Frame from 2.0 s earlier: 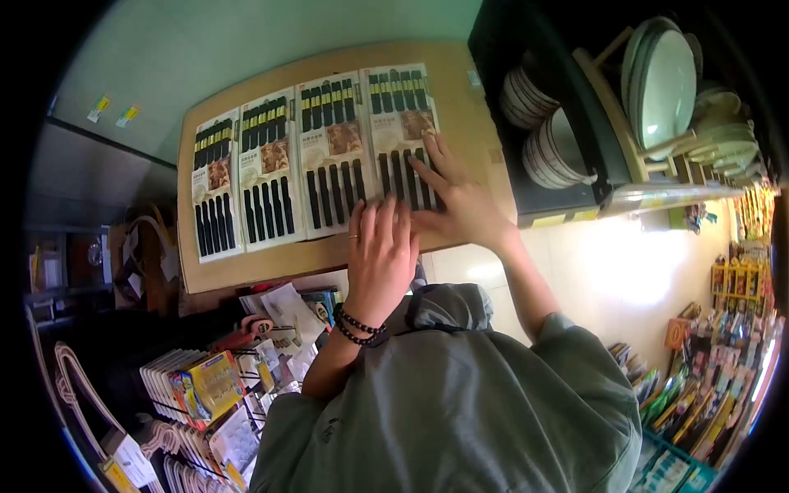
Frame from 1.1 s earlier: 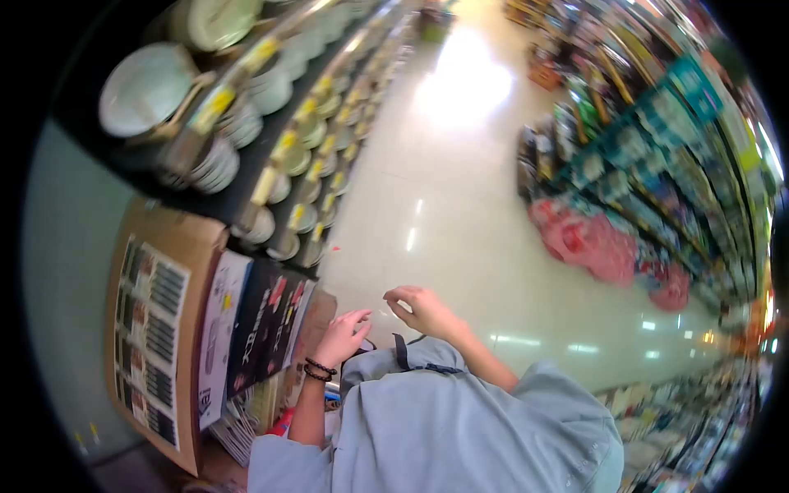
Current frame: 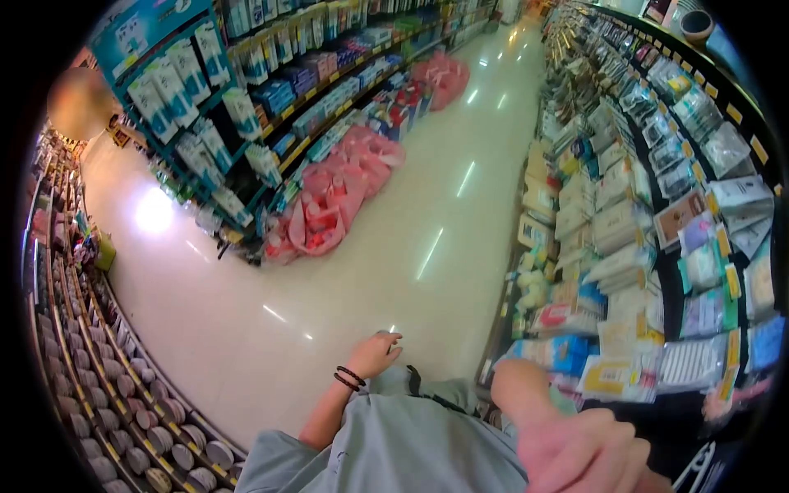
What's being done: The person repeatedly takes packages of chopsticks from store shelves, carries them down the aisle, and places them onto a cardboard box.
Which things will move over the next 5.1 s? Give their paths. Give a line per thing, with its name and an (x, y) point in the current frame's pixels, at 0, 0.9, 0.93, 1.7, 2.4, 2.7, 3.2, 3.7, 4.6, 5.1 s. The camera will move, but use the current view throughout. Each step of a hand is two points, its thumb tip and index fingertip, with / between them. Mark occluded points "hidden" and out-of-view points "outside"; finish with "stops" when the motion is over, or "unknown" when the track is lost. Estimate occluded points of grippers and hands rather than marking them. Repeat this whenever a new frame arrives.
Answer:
left hand: (400, 351)/(398, 339) (446, 183)/(445, 182) (450, 176)/(449, 175) (444, 91)/(444, 93) (455, 76)/(455, 79) (469, 62)/(470, 63) (490, 64)/(490, 68) (511, 50)/(511, 52) (530, 19)/(531, 20) (536, 34)/(537, 35)

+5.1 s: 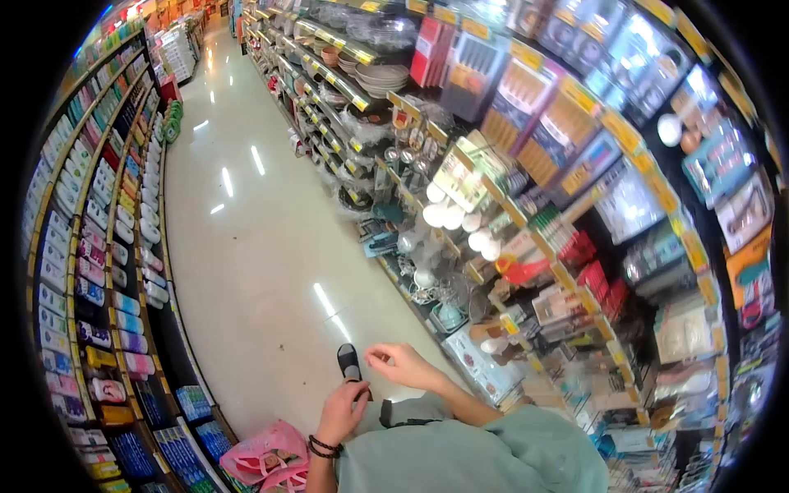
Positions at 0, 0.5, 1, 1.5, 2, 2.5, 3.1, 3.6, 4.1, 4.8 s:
pack of black chopsticks with gold bands: hidden (456, 56) (456, 56) (455, 55) (453, 55) (452, 55) (434, 56) (404, 83) (358, 122) (313, 181)
left hand: (366, 396)/(366, 386) (343, 205)/(347, 200) (398, 79)/(405, 71) (451, 43)/(456, 30) (468, 40)/(471, 27) (462, 29)/(466, 23) (450, 19)/(458, 18) (419, 40)/(425, 44) (366, 80)/(381, 87) (337, 135)/(349, 148)
right hand: (370, 361)/(368, 357) (380, 154)/(375, 157) (432, 49)/(439, 45) (467, 44)/(473, 44) (485, 45)/(490, 48) (476, 43)/(480, 45) (440, 46)/(453, 47) (407, 78)/(413, 78) (362, 115)/(372, 115) (304, 176)/(314, 179)

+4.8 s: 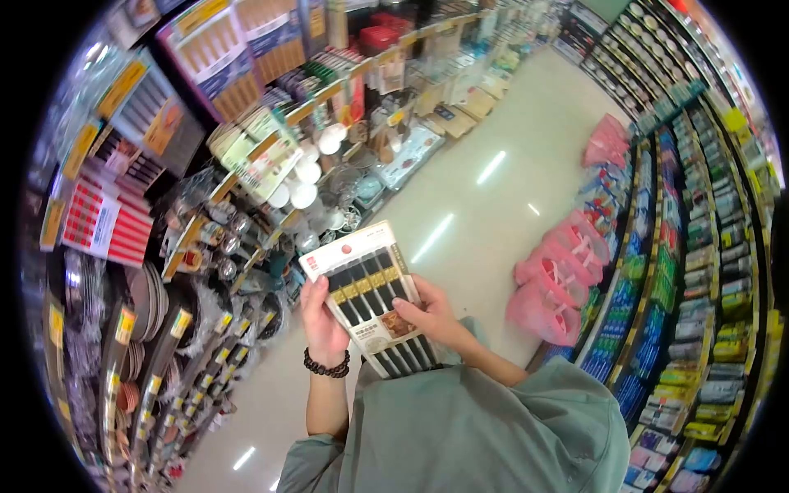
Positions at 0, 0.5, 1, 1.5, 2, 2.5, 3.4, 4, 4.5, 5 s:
pack of black chopsticks with gold bands: (371, 304) (545, 228) (595, 202) (603, 134) (609, 109) (615, 76) (612, 51) (605, 37) (607, 36) (610, 30)
left hand: (319, 279)/(331, 256) (522, 187)/(524, 180) (584, 200)/(582, 195) (594, 133)/(592, 129) (604, 111)/(602, 113) (603, 72)/(609, 79) (606, 48)/(611, 53) (598, 34)/(602, 38) (601, 35)/(605, 39) (606, 29)/(610, 32)
right hand: (395, 302)/(389, 289) (545, 238)/(541, 231) (599, 207)/(595, 207) (607, 142)/(595, 139) (607, 109)/(608, 112) (613, 78)/(617, 75) (611, 56)/(612, 54) (605, 39)/(606, 38) (607, 39)/(608, 38) (611, 34)/(611, 33)

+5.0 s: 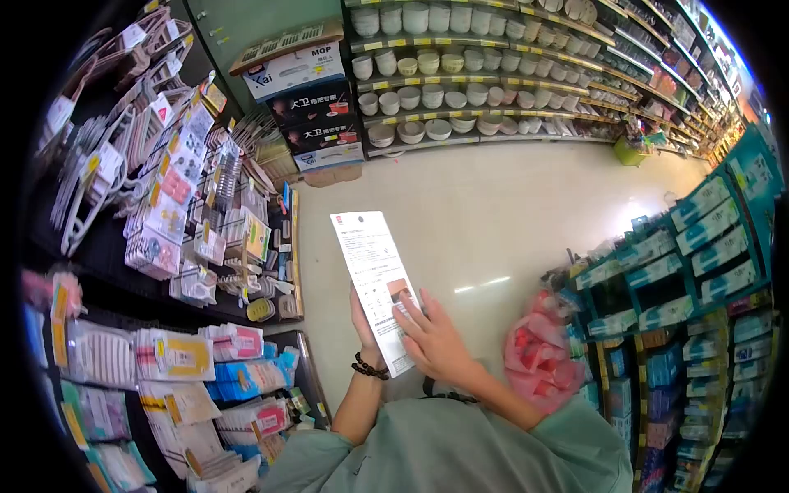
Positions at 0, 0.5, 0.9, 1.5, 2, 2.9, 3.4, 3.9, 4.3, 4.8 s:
pack of black chopsticks with gold bands: (380, 290) (353, 145) (335, 105) (295, 48) (305, 20) (310, 21) (306, 24) (306, 23) (312, 25) (314, 28)
left hand: (358, 287)/(386, 269) (327, 142)/(350, 135) (319, 107)/(332, 103) (288, 55)/(297, 53) (310, 21)/(298, 20) (316, 31)/(313, 23) (309, 34)/(309, 24) (309, 33)/(310, 23) (314, 34)/(313, 25) (316, 35)/(315, 27)
right hand: (407, 335)/(399, 306) (358, 138)/(352, 129) (342, 104)/(337, 96) (308, 54)/(305, 49) (313, 38)/(315, 35) (317, 22)/(321, 18) (310, 30)/(314, 24) (311, 28)/(315, 24) (326, 34)/(326, 37) (353, 83)/(347, 89)

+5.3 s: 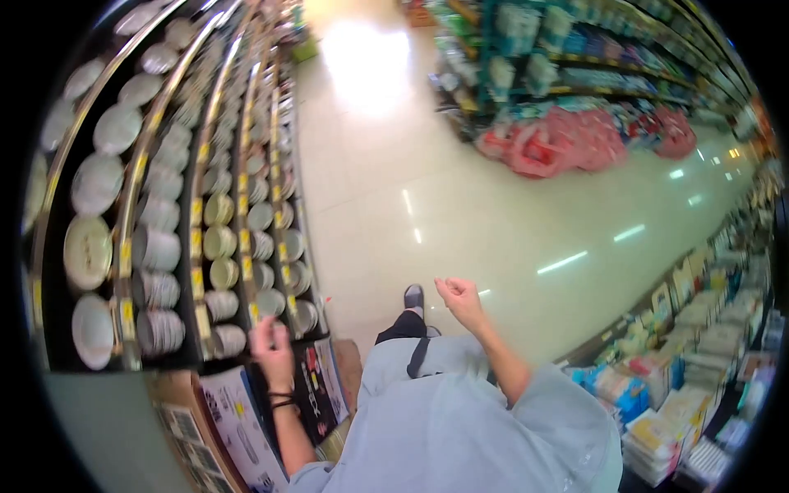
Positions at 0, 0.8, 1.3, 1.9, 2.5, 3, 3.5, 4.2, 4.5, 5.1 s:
left hand: (279, 335)/(274, 325) (578, 232)/(583, 234) (645, 220)/(648, 225) (695, 225)/(697, 230) (722, 201)/(723, 205) (733, 183)/(734, 186) (747, 177)/(749, 179) (751, 171)/(752, 173) stops
right hand: (440, 282)/(449, 299) (595, 179)/(595, 171) (649, 187)/(653, 173) (700, 198)/(701, 193) (728, 175)/(727, 173) (738, 162)/(735, 159) (740, 163)/(738, 160) (747, 174)/(746, 172) (750, 186)/(750, 184) (757, 180)/(757, 178)

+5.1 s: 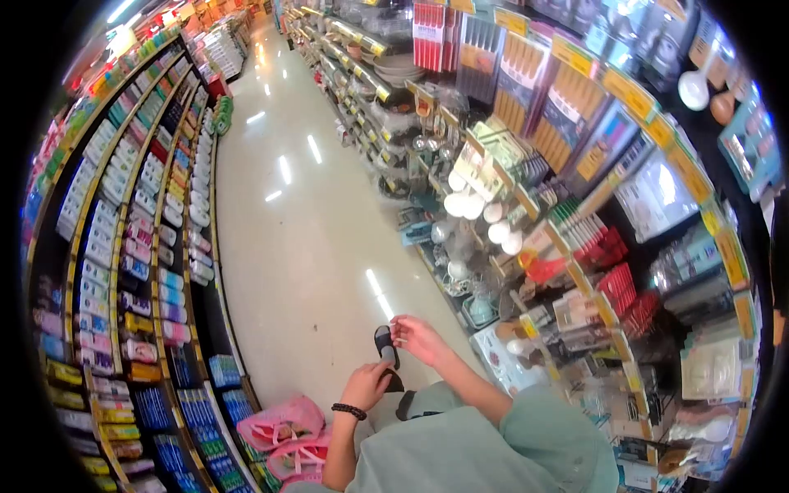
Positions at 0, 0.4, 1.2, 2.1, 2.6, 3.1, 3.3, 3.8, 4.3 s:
pack of black chopsticks with gold bands: hidden hidden (461, 35) (467, 42) (448, 32) (450, 36) (447, 38) (428, 35) (397, 57)
left hand: (388, 377)/(388, 364) (353, 205)/(355, 196) (456, 42)/(455, 28) (460, 35)/(462, 32) (443, 22)/(449, 19) (442, 30)/(451, 25) (438, 34)/(446, 28) (416, 32)/(426, 28) (394, 64)/(408, 61)
right hand: (400, 321)/(394, 323) (390, 175)/(380, 174) (456, 66)/(459, 65) (469, 71)/(479, 79) (456, 61)/(456, 60) (456, 65)/(458, 66) (452, 69)/(455, 69) (430, 73)/(434, 73) (401, 90)/(413, 89)

